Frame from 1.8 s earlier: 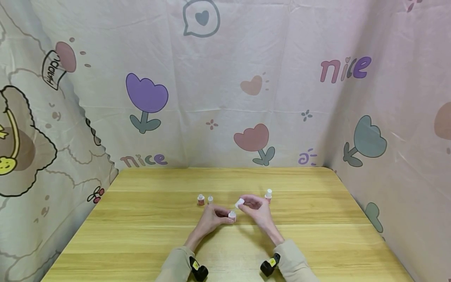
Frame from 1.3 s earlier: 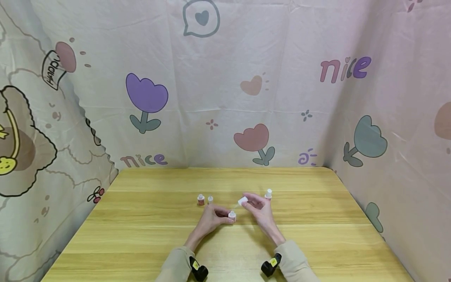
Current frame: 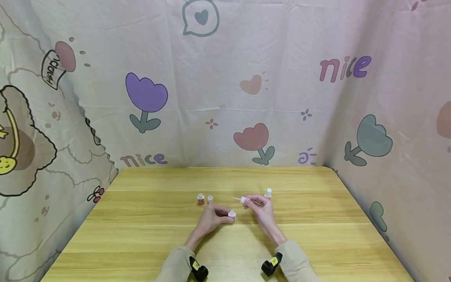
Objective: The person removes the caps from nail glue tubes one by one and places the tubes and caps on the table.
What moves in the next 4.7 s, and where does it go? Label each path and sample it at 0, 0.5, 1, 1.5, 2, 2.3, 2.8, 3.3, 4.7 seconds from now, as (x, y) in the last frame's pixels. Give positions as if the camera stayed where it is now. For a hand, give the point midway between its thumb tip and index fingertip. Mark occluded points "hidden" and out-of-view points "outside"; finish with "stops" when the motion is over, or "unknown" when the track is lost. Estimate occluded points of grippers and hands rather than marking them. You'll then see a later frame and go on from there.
small nail glue bottle with pink label: (232, 215) (232, 215) (232, 216) (231, 215) (232, 213) (231, 211) (231, 209) (231, 205) (231, 199)
left hand: (229, 219) (229, 220) (229, 219) (229, 220) (229, 217) (229, 215) (228, 212) (228, 209) (228, 201)

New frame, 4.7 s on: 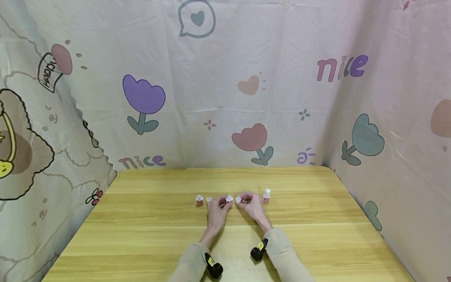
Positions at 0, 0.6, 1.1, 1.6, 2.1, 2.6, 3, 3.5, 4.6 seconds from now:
left hand: (227, 202) (226, 201) (226, 201) (226, 201) (225, 202) (223, 203) (222, 202) (227, 202) (253, 202)
right hand: (233, 204) (233, 203) (233, 203) (233, 203) (234, 203) (236, 204) (238, 206) (247, 207) (272, 205)

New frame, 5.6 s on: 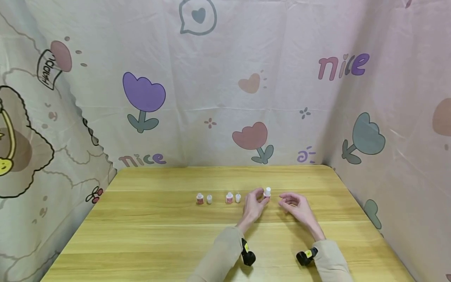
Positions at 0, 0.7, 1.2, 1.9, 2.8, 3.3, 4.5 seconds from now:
small nail glue bottle with pink label: (267, 196) (267, 196) (266, 200) (260, 207) (240, 216) (237, 219) (235, 220)
white nail glue cap: (268, 190) (269, 190) (267, 194) (261, 202) (240, 211) (237, 214) (236, 214)
left hand: (264, 197) (266, 198) (264, 201) (258, 211) (238, 221) (234, 224) (233, 224)
right hand: (277, 202) (278, 202) (275, 203) (267, 205) (245, 212) (232, 218) (230, 219)

